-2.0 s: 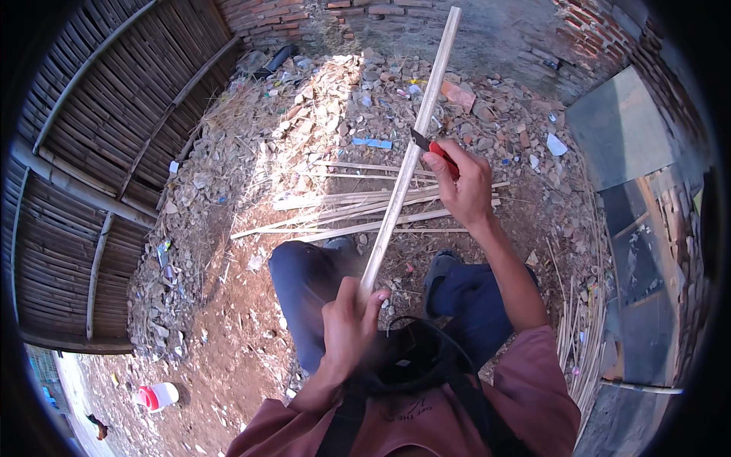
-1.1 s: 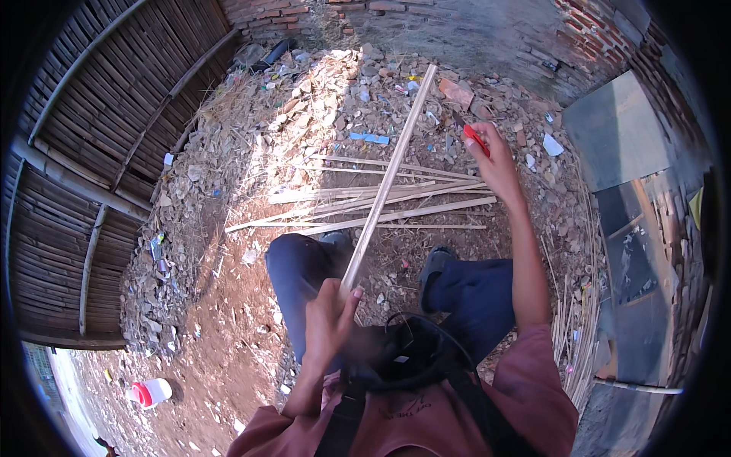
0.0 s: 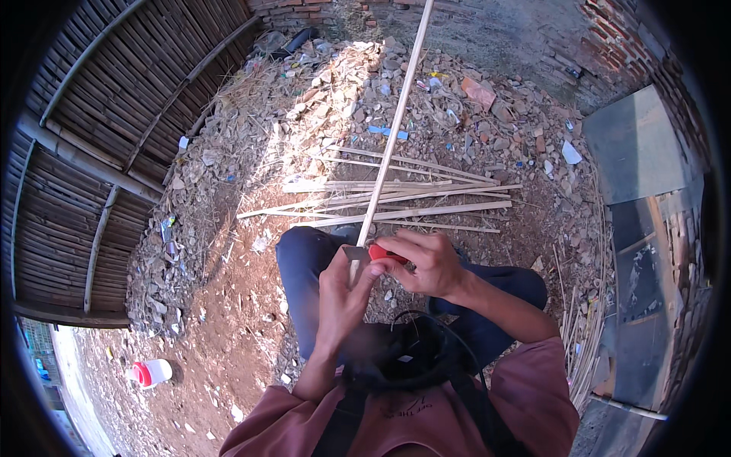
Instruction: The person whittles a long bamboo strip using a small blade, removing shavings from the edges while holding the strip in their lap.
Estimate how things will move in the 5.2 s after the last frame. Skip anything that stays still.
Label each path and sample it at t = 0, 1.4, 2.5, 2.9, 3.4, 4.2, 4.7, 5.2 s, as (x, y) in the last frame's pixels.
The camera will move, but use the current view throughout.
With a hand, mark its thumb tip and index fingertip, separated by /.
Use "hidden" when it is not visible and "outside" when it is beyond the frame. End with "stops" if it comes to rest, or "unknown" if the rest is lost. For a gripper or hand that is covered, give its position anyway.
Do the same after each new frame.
long bamboo strip: (393, 139) (395, 141) (394, 139) (392, 138) (408, 147) (398, 139) stops
red utility knife: (380, 254) (426, 196) (385, 238) (387, 232) (441, 171) (388, 244) (387, 246) (387, 240)
left hand: (382, 262)/(373, 258) (379, 262)/(364, 268) (375, 248)/(360, 266) (374, 243)/(362, 264) (385, 266)/(361, 285) (378, 259)/(367, 258) (385, 254)/(366, 269) (384, 248)/(368, 260)
right hand: (381, 265)/(380, 244) (419, 203)/(422, 186) (383, 249)/(384, 230) (380, 245)/(386, 221) (429, 179)/(435, 162) (386, 255)/(388, 235) (385, 256)/(387, 238) (385, 250)/(388, 234)

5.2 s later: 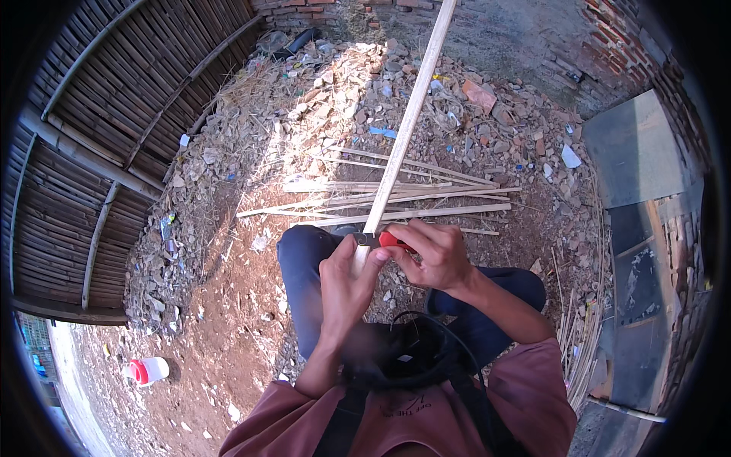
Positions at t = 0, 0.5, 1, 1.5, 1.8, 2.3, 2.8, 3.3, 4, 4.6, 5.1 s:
long bamboo strip: (403, 139) (400, 137) (402, 135) (423, 176) (416, 169) (427, 165) (429, 157) (418, 127) (422, 118) stops
red utility knife: (389, 239) (389, 234) (398, 219) (481, 139) (459, 169) (449, 188) (444, 191) (405, 228) (409, 226) (403, 230) (403, 229)
left hand: (386, 247)/(370, 259) (385, 242)/(364, 260) (387, 251)/(364, 268) (379, 281)/(360, 295) (376, 268)/(369, 279) (385, 270)/(376, 281) (388, 256)/(388, 258) (387, 248)/(384, 248) (382, 245)/(381, 225) (389, 244)/(394, 235) (387, 240)/(388, 252)
right hand: (387, 249)/(390, 232) (386, 242)/(389, 226) (394, 224)/(400, 210) (472, 146)/(469, 146) (449, 170)/(444, 163) (419, 196)/(414, 190) (419, 196)/(412, 191) (395, 242)/(405, 227) (399, 240)/(407, 224) (395, 243)/(402, 224) (399, 238)/(405, 225)

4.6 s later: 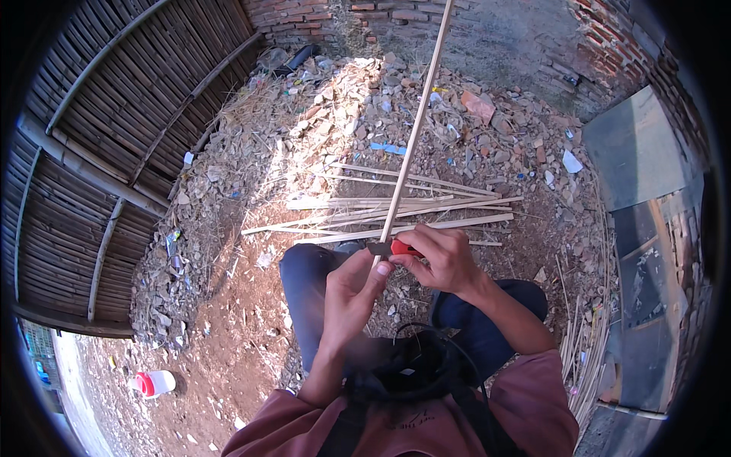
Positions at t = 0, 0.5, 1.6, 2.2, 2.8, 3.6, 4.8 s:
long bamboo strip: (413, 139) (419, 140) (424, 170) (419, 190) (415, 230) (414, 211) (437, 191)
red utility knife: (400, 248) (400, 247) (431, 205) (447, 184) (484, 142) (475, 182) (480, 181)
left hand: (386, 262)/(392, 252) (385, 258)/(386, 270) (382, 284)/(378, 269) (373, 300)/(370, 287) (361, 332)/(358, 320) (362, 304)/(361, 288) (377, 293)/(372, 270)
right hand: (392, 260)/(399, 242) (396, 255)/(402, 243) (421, 214)/(429, 202) (436, 191)/(443, 182) (476, 141)/(477, 142) (479, 194)/(481, 181) (452, 175)/(440, 171)

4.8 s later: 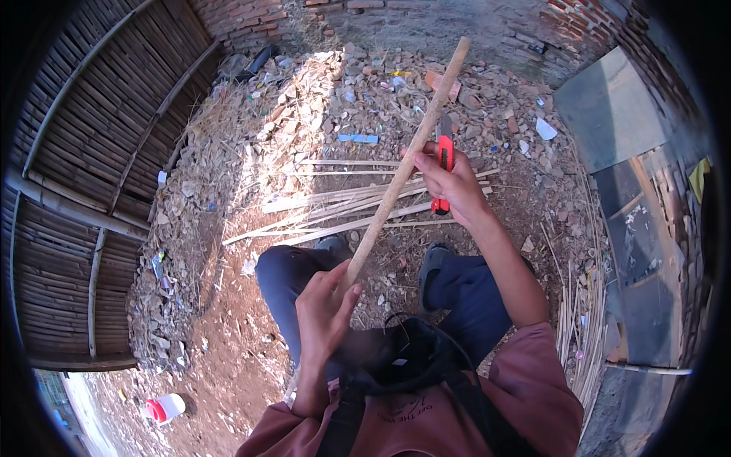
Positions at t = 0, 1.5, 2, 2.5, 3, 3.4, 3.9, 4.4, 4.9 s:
long bamboo strip: (402, 174) (399, 157) (375, 132) (362, 138) (359, 139) (365, 151) (374, 141) (370, 139) (354, 144)
red utility knife: (445, 158) (451, 165) (374, 242) (363, 250) (363, 245) (390, 190) (404, 189) (368, 248) (363, 253)
left hand: (356, 285)/(347, 262) (353, 276)/(367, 279) (346, 266)/(349, 288) (361, 265)/(358, 258) (359, 258)/(350, 267) (368, 274)/(349, 291) (339, 271)/(345, 278) (359, 266)/(346, 267) (358, 267)/(346, 254)
right hand: (415, 156)/(403, 153) (418, 167)/(407, 158) (363, 260)/(373, 237) (358, 263)/(361, 244) (360, 256)/(362, 240) (378, 201)/(385, 188) (393, 198)/(400, 188) (360, 261)/(367, 241) (361, 265)/(363, 246)

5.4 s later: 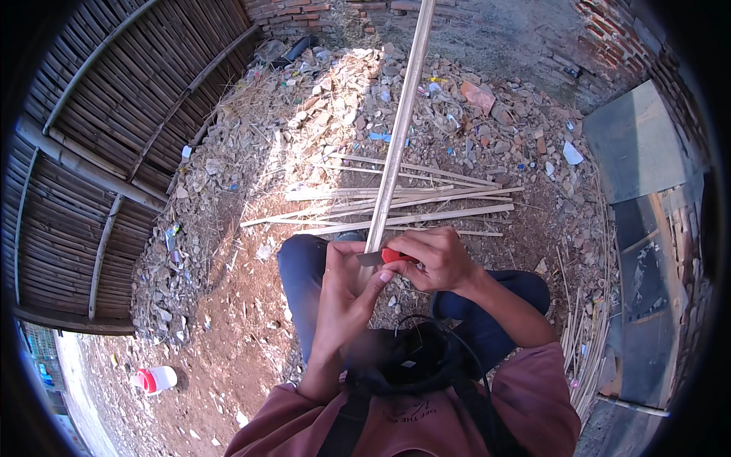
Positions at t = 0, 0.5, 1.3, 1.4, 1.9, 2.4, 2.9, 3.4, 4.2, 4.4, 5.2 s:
red utility knife: (389, 256) (391, 254) (396, 243) (396, 243) (400, 231) (419, 214) (388, 252) (389, 250) (393, 245) (396, 239) (405, 234)
left hand: (387, 270)/(364, 247) (387, 267)/(364, 248) (386, 255)/(358, 255) (385, 254)/(358, 255) (384, 253)/(359, 266) (390, 267)/(365, 256) (385, 265)/(361, 256) (380, 260)/(361, 257) (386, 251)/(358, 269) (387, 251)/(360, 270) (388, 268)/(364, 269)
right hand: (387, 268)/(390, 248) (386, 267)/(391, 247) (392, 254)/(395, 239) (392, 253)/(395, 238) (391, 240)/(400, 223) (409, 223)/(414, 211) (382, 265)/(388, 246) (384, 259)/(389, 244) (382, 256)/(393, 241) (384, 251)/(397, 233) (394, 246)/(401, 231)

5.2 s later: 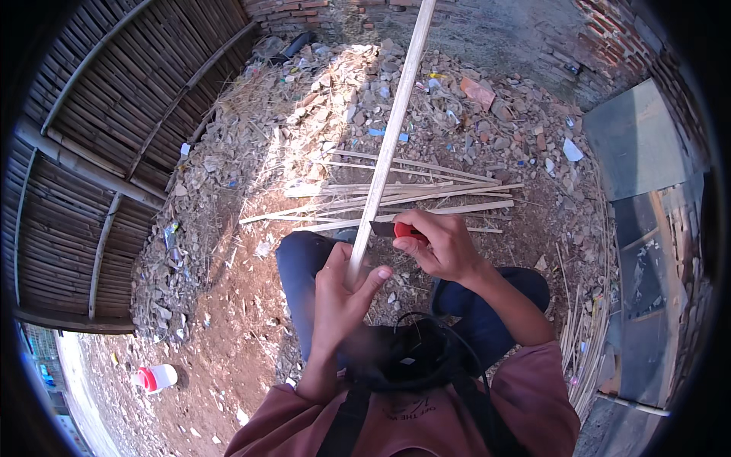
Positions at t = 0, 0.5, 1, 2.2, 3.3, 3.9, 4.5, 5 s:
long bamboo strip: (389, 144) (395, 144) (393, 144) (428, 178) (428, 167) (403, 149) stops
red utility knife: (403, 231) (384, 255) (385, 250) (468, 152) (460, 179) (391, 256) (392, 252) (387, 258)
left hand: (387, 265)/(363, 266) (388, 267)/(374, 259) (387, 258)/(378, 255) (394, 277)/(372, 287) (377, 281)/(365, 275) (384, 272)/(368, 270) (383, 265)/(369, 275) (388, 269)/(387, 266)
right hand: (393, 243)/(399, 228) (377, 269)/(382, 249) (377, 261)/(386, 247) (459, 160)/(458, 160) (456, 178)/(445, 160) (379, 272)/(392, 253) (383, 265)/(392, 244) (381, 270)/(386, 252)

